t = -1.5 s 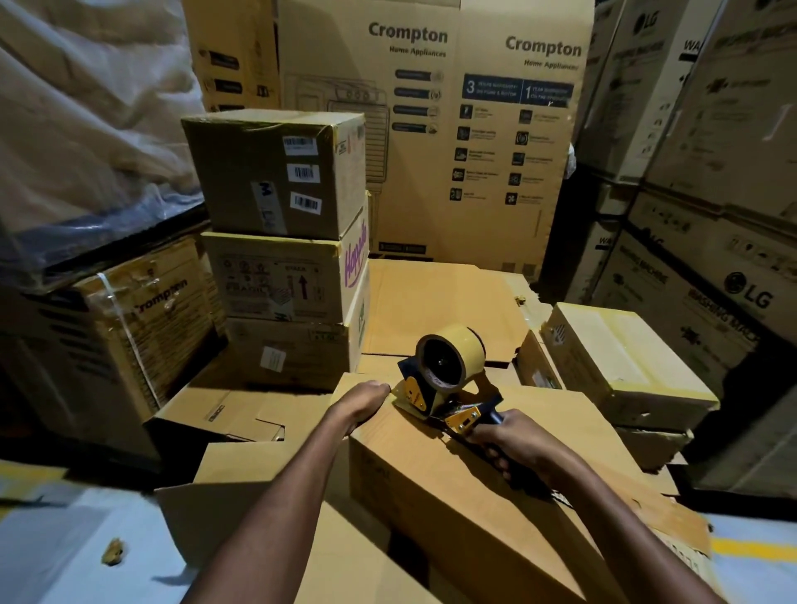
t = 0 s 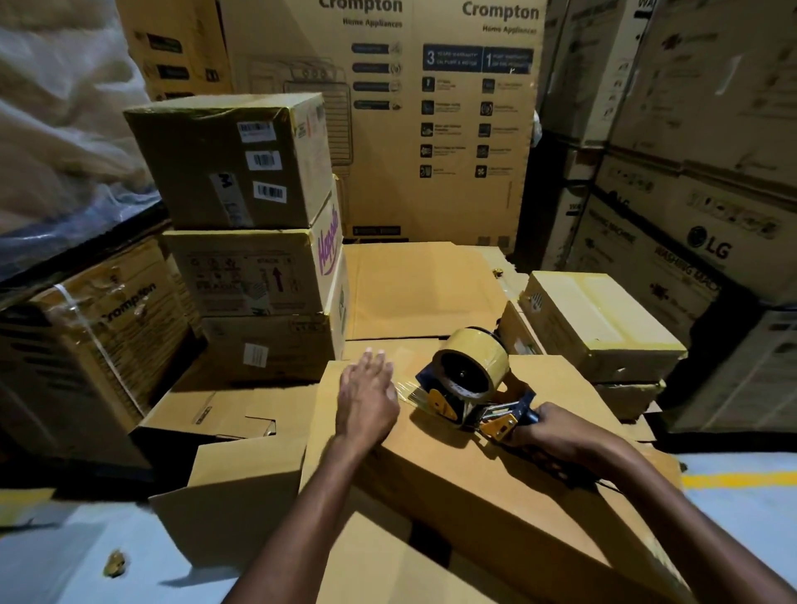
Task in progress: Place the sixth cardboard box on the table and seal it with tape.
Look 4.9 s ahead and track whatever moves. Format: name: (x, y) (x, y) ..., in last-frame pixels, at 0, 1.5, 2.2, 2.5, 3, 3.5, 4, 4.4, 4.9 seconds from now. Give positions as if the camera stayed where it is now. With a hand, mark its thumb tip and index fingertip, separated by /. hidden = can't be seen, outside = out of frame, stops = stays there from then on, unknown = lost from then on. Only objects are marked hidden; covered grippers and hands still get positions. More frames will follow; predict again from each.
long brown cardboard box: (479, 479) (524, 504) (530, 501) (502, 482) (509, 484) (551, 492) (555, 476) (557, 476) (557, 468)
tape dispenser gun with brown tape: (473, 396) (536, 426) (596, 458) (555, 436) (621, 473) (621, 477) (634, 506) (639, 522) (612, 533)
left hand: (391, 380)/(392, 357) (494, 449)/(483, 419) (538, 466)/(526, 433) (511, 453)/(506, 428) (526, 457)/(514, 431) (663, 550)/(576, 465) (630, 542)/(567, 445) (621, 540)/(566, 442) (612, 526)/(565, 440)
right hand: (500, 432)/(509, 446) (610, 485)/(619, 492) (678, 529)/(686, 541) (631, 513)/(628, 514) (724, 561)/(733, 571) (730, 566)/(740, 581) (750, 600)/outside outside outside

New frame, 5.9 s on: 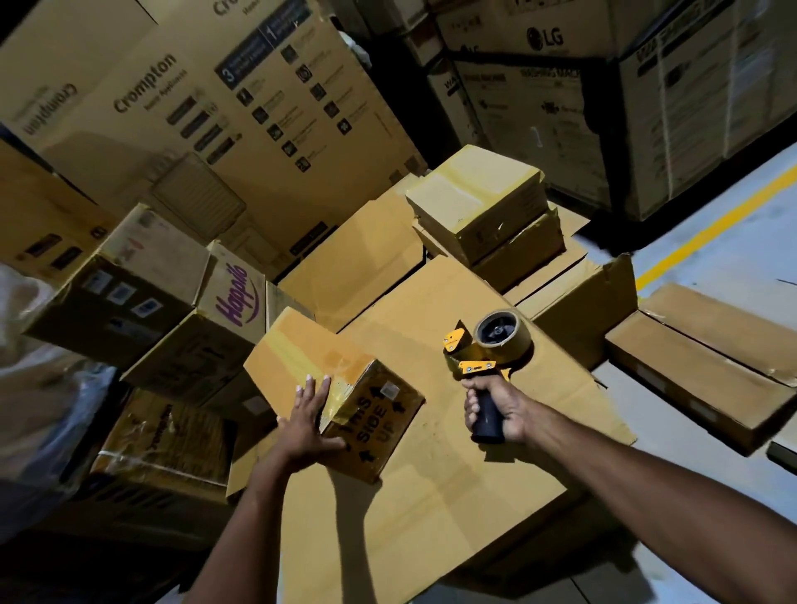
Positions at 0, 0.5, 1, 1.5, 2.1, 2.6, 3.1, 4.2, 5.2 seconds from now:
long brown cardboard box: (330, 390) (328, 389) (314, 390) (310, 388) (304, 392) (308, 390) (309, 389) (325, 391) (319, 380)
left hand: (343, 442)/(323, 375) (351, 446)/(326, 378) (334, 402)/(324, 377) (347, 419)/(324, 382) (325, 403)/(324, 379) (299, 374)/(296, 362) (295, 385)/(294, 368) (284, 356)/(278, 348) (270, 342)/(262, 334)
right hand: (460, 389)/(473, 396) (438, 407)/(475, 424) (341, 389)/(350, 355) (355, 404)/(354, 363) (335, 376)/(352, 362) (341, 379)/(354, 356) (303, 363)/(337, 333) (288, 338)/(327, 321) (274, 331)/(311, 311)

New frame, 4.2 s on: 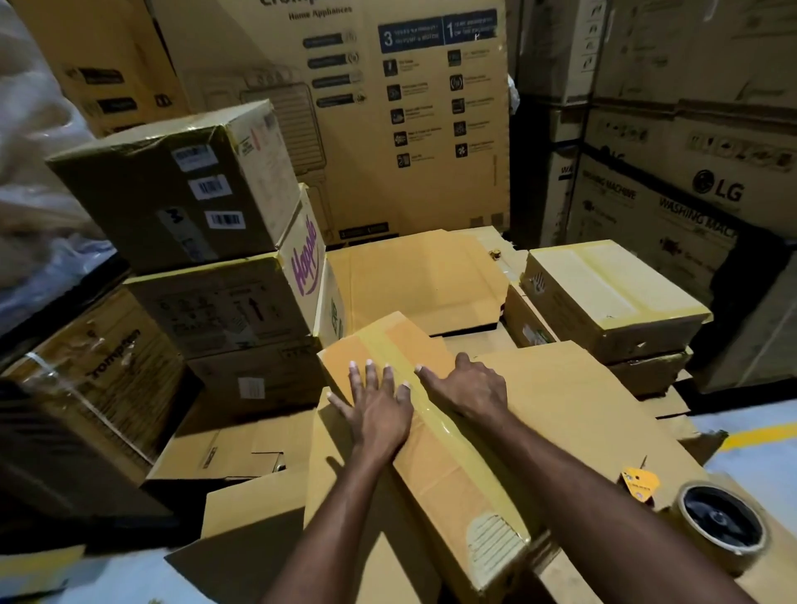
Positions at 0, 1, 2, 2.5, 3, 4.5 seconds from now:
long brown cardboard box: (436, 455) (414, 429) (418, 431) (449, 448) (453, 460) (493, 477)
tape dispenser gun with brown tape: (697, 517) (697, 517) (697, 517) (697, 517) (697, 517) (678, 547)
left hand: (402, 381)/(385, 362) (369, 345)/(355, 328) (380, 360)/(375, 339) (381, 362)/(377, 344) (443, 415)/(424, 383) (552, 552)/(496, 470)
right hand: (422, 363)/(462, 362) (388, 337)/(431, 334) (386, 344)/(427, 334) (487, 475)/(504, 405) (513, 500)/(520, 420) (686, 600)/outside

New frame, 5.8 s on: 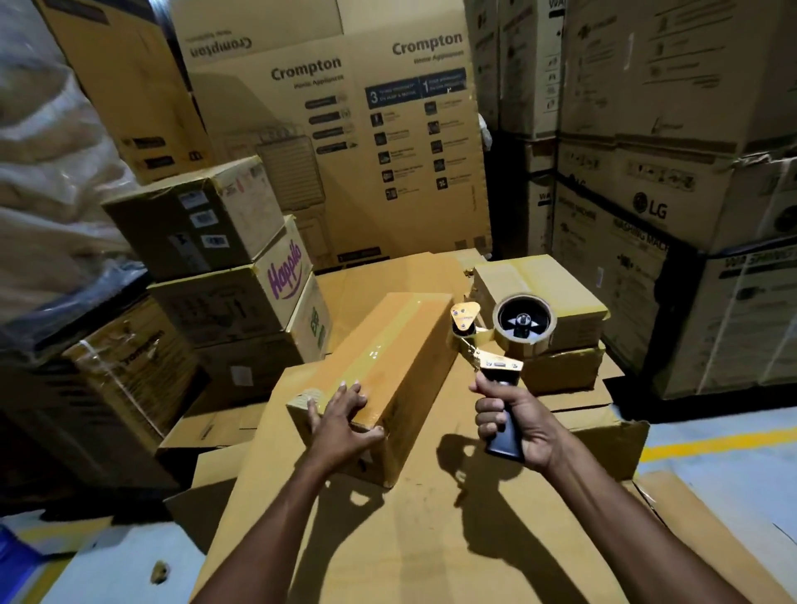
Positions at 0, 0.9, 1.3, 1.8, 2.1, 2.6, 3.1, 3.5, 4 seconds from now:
long brown cardboard box: (380, 380) (368, 392) stops
tape dispenser gun with brown tape: (504, 352) (383, 325) (361, 344) (354, 359) (350, 366) (381, 379) (375, 387) (363, 384) (364, 386)
left hand: (388, 427)/(362, 383) (289, 365)/(322, 385) (297, 368)/(309, 380) (283, 382)/(283, 384) (278, 385)/(281, 390) (276, 401)/(277, 405) (285, 401)/(286, 404) (285, 401)/(285, 404) (283, 401)/(282, 413)
right hand: (474, 381)/(471, 388) (329, 365)/(342, 372) (321, 382)/(326, 389) (322, 394)/(331, 401) (322, 404)/(327, 411) (358, 410)/(363, 416) (352, 415)/(361, 421) (344, 406)/(355, 412) (348, 412)/(359, 415)

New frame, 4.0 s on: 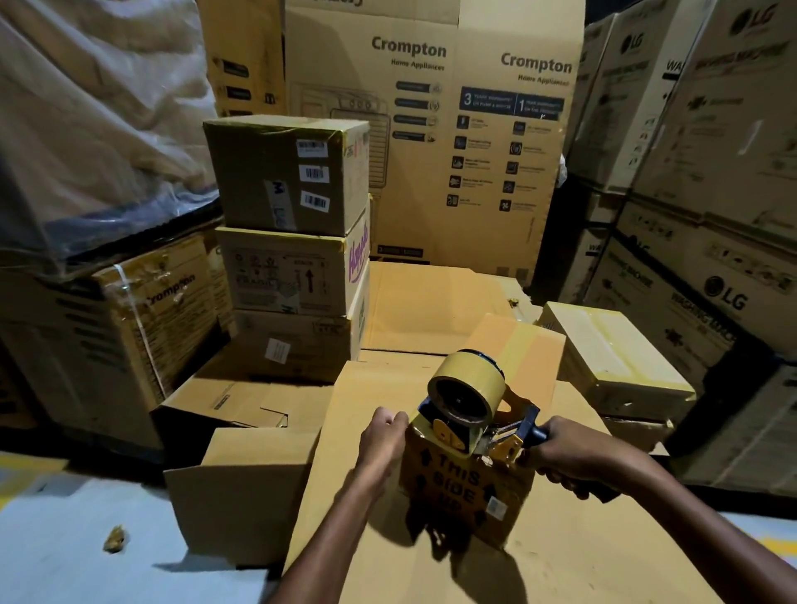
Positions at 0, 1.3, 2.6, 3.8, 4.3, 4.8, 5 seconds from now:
long brown cardboard box: (483, 426) (483, 426) (508, 414) (493, 413) stops
tape dispenser gun with brown tape: (476, 417) (512, 448) (567, 499) (567, 536) (632, 551) stops
left hand: (399, 416)/(396, 430) (414, 414)/(410, 425) (502, 455)/(488, 441) (477, 459)/(478, 466) (482, 460)/(488, 469) (488, 457)/(482, 467) (488, 459)/(480, 459)
right hand: (521, 464)/(538, 472) (568, 504)/(591, 517) (655, 571)/(653, 575) outside outside (602, 560)/(592, 600) (617, 560)/outside

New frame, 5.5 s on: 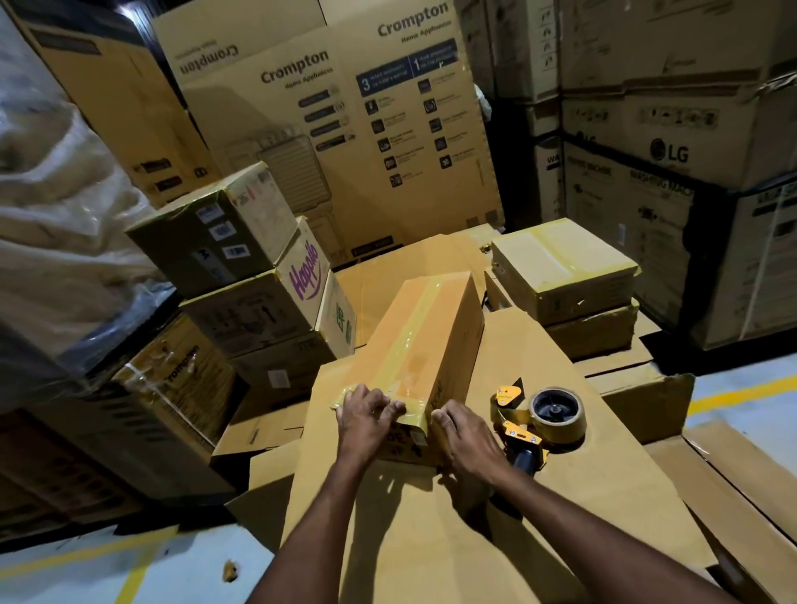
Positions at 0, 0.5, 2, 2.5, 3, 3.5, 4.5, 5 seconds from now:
long brown cardboard box: (417, 361) (413, 362) (383, 368) (381, 373) (380, 372) (383, 372) (366, 367) (368, 364)
left hand: (400, 401)/(390, 408) (414, 411)/(388, 408) (369, 402)/(327, 375) (348, 408)/(330, 377) (338, 408)/(334, 405) (357, 412)/(347, 416) (362, 422)/(358, 400) (367, 421)/(359, 408)
right hand: (435, 411)/(440, 422) (424, 423)/(433, 425) (384, 413)/(413, 373) (410, 423)/(404, 381) (404, 425)/(419, 378) (418, 427)/(426, 403) (376, 402)/(381, 411) (394, 380)/(398, 372)

